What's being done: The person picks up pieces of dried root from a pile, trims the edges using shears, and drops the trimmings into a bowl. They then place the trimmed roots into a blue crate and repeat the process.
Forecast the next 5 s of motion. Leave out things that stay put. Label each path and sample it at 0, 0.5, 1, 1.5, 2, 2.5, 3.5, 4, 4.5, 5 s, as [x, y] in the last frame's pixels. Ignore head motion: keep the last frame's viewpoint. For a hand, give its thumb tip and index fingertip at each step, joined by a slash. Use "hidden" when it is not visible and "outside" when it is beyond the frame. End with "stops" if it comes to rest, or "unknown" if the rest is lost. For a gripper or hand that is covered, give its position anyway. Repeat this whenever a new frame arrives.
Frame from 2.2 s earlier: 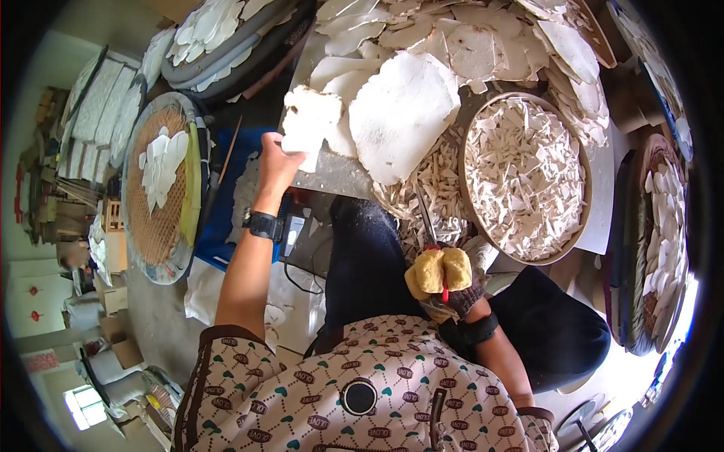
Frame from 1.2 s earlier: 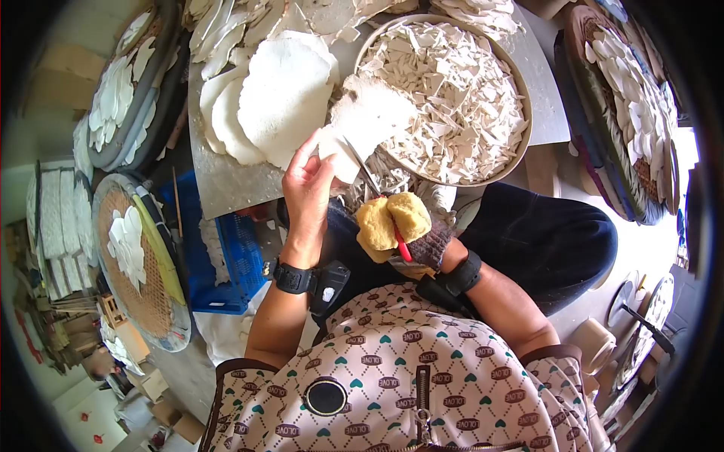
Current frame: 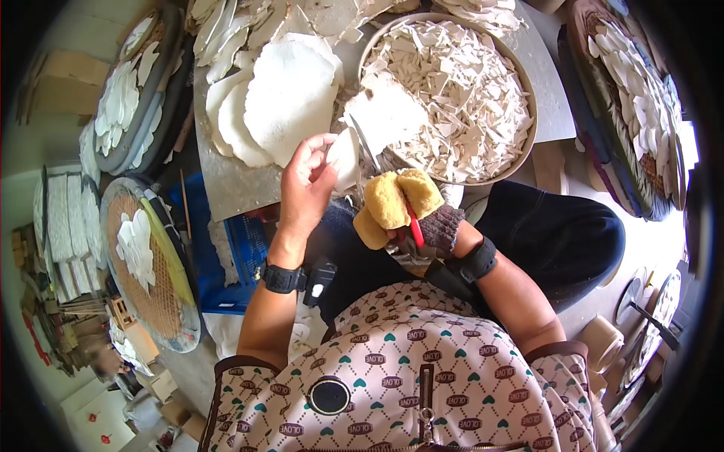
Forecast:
shears with yellow padded handles: [382, 181] [376, 196] [371, 205] [372, 203] [367, 199] [377, 219] [370, 255] [377, 245] [382, 236] [390, 223]
brown-edged root slice: [385, 113] [382, 116] [382, 116] [382, 116] [382, 116] [382, 116] [240, 212] hidden hidden hidden
small white root piece: [343, 158] [321, 147] [314, 157] [328, 166] [330, 169] [214, 210] hidden hidden hidden hidden
large oval root slice: [291, 97] [291, 97] [291, 97] [291, 97] [291, 97] [291, 97] [291, 97] [291, 97] [284, 103] outside
left hand: [335, 162]/[332, 139] [315, 151]/[298, 135] [308, 158]/[293, 145] [324, 166]/[313, 147] [323, 165]/[320, 145] [209, 210]/[207, 200] [234, 244]/[214, 231] [224, 243]/[218, 234] [237, 115]/[230, 114] outside
right hand: [386, 233]/[369, 206] [375, 219]/[364, 219] [369, 225]/[362, 223] [367, 229]/[357, 219] [362, 226]/[352, 223] [377, 256]/[370, 233] [381, 292]/[365, 271] [388, 279]/[370, 256] [393, 270]/[373, 245] [403, 261]/[386, 235]

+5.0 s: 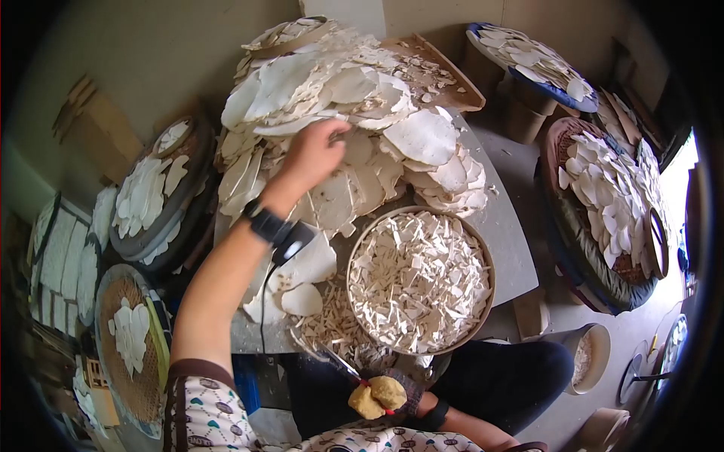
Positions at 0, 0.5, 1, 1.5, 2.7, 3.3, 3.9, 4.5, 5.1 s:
shears with yellow padded handles: [362, 382] [369, 374] [366, 377] [357, 383] [303, 397] [343, 373] [337, 370] [344, 366] [339, 362]
curled white root slice: hidden hidden [379, 134] [293, 241] [291, 249] stops
irregular spotted root slice: hidden hidden [366, 139] [272, 235] [261, 230] [292, 306] [312, 318] [279, 283] [323, 308]
left hand: [335, 146]/[339, 128] [354, 105]/[361, 89] [351, 161]/[358, 148] [255, 247]/[257, 241] [236, 236]/[240, 224] [274, 328]/[249, 306] [293, 332]/[275, 308] [263, 307]/[261, 291] [312, 335]/[314, 338]
right hand: [370, 409]/[358, 390] [374, 397]/[367, 371] [372, 403]/[363, 388] [365, 405]/[356, 387] [314, 407]/[304, 399] [351, 385]/[339, 382] [343, 385]/[330, 378] [350, 374]/[337, 373] [347, 384]/[332, 368]

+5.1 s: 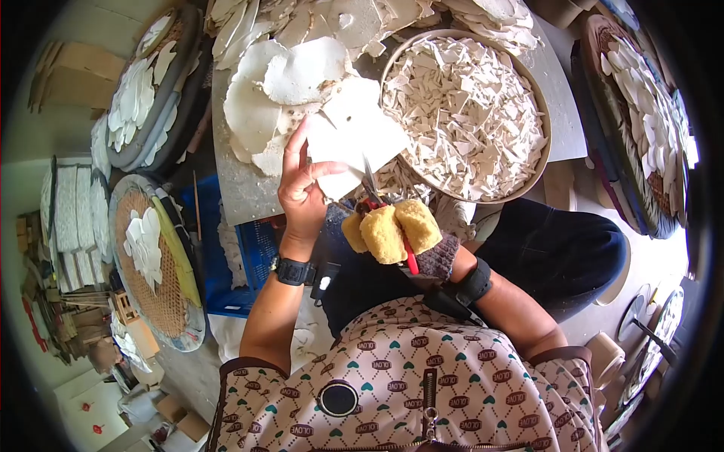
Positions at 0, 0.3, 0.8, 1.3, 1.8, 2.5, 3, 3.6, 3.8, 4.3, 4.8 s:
shears with yellow padded handles: [379, 208] [373, 206] [369, 198] [390, 208] [402, 216] stops
irregular spotted root slice: [354, 133] [351, 133] [360, 116] stops
oblong white root piece: hidden hidden [321, 157] [339, 177] [350, 177] [343, 168] [343, 163] [358, 172] [357, 175] [362, 190] [361, 198]
left hand: [342, 168]/[346, 171] [336, 168]/[337, 170] [315, 158]/[312, 151] [335, 193]/[321, 170] [340, 195]/[335, 177] [338, 168]/[308, 147] [339, 164]/[315, 137] [352, 173]/[336, 145] [354, 175]/[339, 146] [356, 189]/[350, 161] [352, 197]/[352, 173]
right hand: [390, 239]/[369, 217] [384, 234]/[363, 214] [369, 229]/[359, 210] [381, 235]/[372, 222] [397, 232]/[385, 230] [396, 233]/[384, 233] [393, 236]/[387, 236] [395, 238]/[387, 234] [393, 239]/[386, 233] [396, 239]/[388, 233] [393, 243]/[382, 231]

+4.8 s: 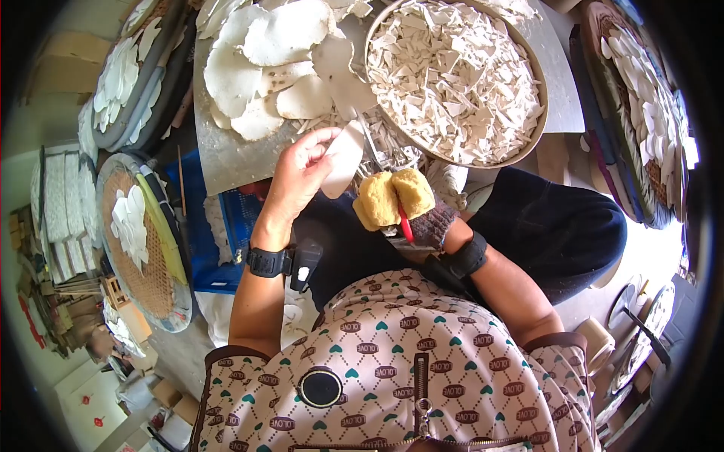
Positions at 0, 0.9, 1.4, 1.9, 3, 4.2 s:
shears with yellow padded handles: [385, 175] [371, 179] [363, 207] [373, 214] [378, 191] [376, 163]
irregular spotted root slice: [343, 75] [343, 75] [343, 75] [302, 74] [283, 101] [358, 109]
oblong white root piece: [343, 158] [318, 157] hidden hidden hidden hidden
left hand: [333, 157]/[333, 132] [312, 153]/[317, 138] [214, 162]/[204, 147] [288, 90]/[290, 89] [266, 127]/[252, 103] [328, 125]/[324, 101]
right hand: [377, 207]/[365, 194] [371, 220]/[362, 201] [376, 249]/[360, 219] [378, 244]/[360, 222] [383, 214]/[369, 200] [372, 182]/[359, 188]

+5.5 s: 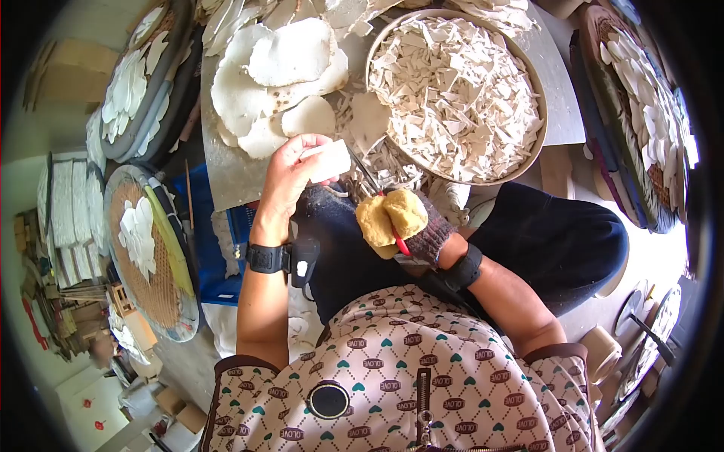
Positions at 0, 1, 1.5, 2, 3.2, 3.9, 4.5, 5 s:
shears with yellow padded handles: [380, 195] [367, 213] [367, 242] [371, 235] [389, 204] [395, 187] [387, 183] [389, 183]
irregular spotted root slice: [368, 120] [368, 120] [367, 120] [241, 214] hidden hidden hidden hidden
small white root piece: [327, 160] [279, 198] hidden hidden hidden hidden hidden hidden
small round root slice: [308, 116] [308, 116] [308, 116] [308, 116] [277, 107] [322, 136] [342, 156] [339, 153]
left hand: [324, 152]/[324, 140] [267, 190]/[263, 178] [359, 147]/[346, 120] [236, 238]/[240, 224] [274, 122]/[279, 114] [320, 152]/[319, 138] [343, 171]/[309, 143] [340, 167]/[310, 139]
right hand: [377, 219]/[370, 214] [369, 242]/[361, 226] [378, 290]/[356, 247] [385, 274]/[363, 243] [393, 229]/[375, 217] [392, 211]/[379, 203] [382, 214]/[371, 200] [382, 222]/[370, 203]

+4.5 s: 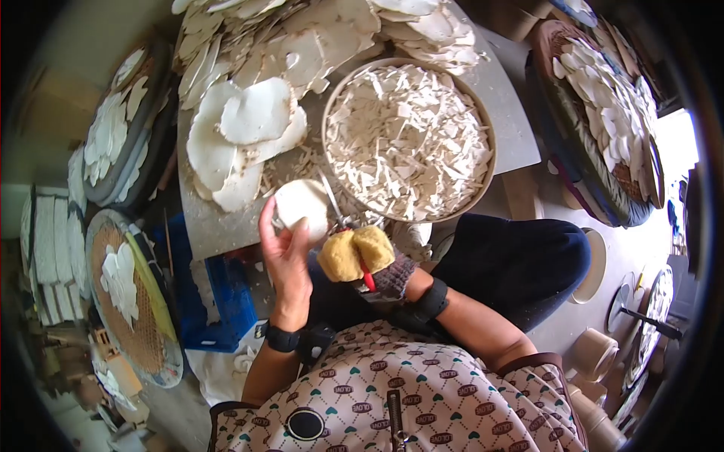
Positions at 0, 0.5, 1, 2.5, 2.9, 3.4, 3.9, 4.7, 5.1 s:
shears with yellow padded handles: [345, 229] [347, 229] [341, 238] [341, 242] stops
small round root slice: [303, 208] [299, 207] [292, 210] [285, 208] [288, 204] [295, 208] [300, 217] [283, 207] [293, 210]
left hand: [304, 222]/[273, 198] [301, 219]/[274, 194] [287, 218]/[274, 192] [279, 210]/[263, 197] [284, 207]/[266, 190] [288, 211]/[279, 191] [293, 216]/[290, 196] [284, 208]/[275, 191] [294, 213]/[287, 192]
right hand: [343, 257]/[332, 246] [343, 265]/[332, 248] [338, 259]/[331, 256] [339, 267]/[331, 256] [337, 269]/[328, 263] [339, 255]/[326, 261] [336, 263]/[329, 261] stops

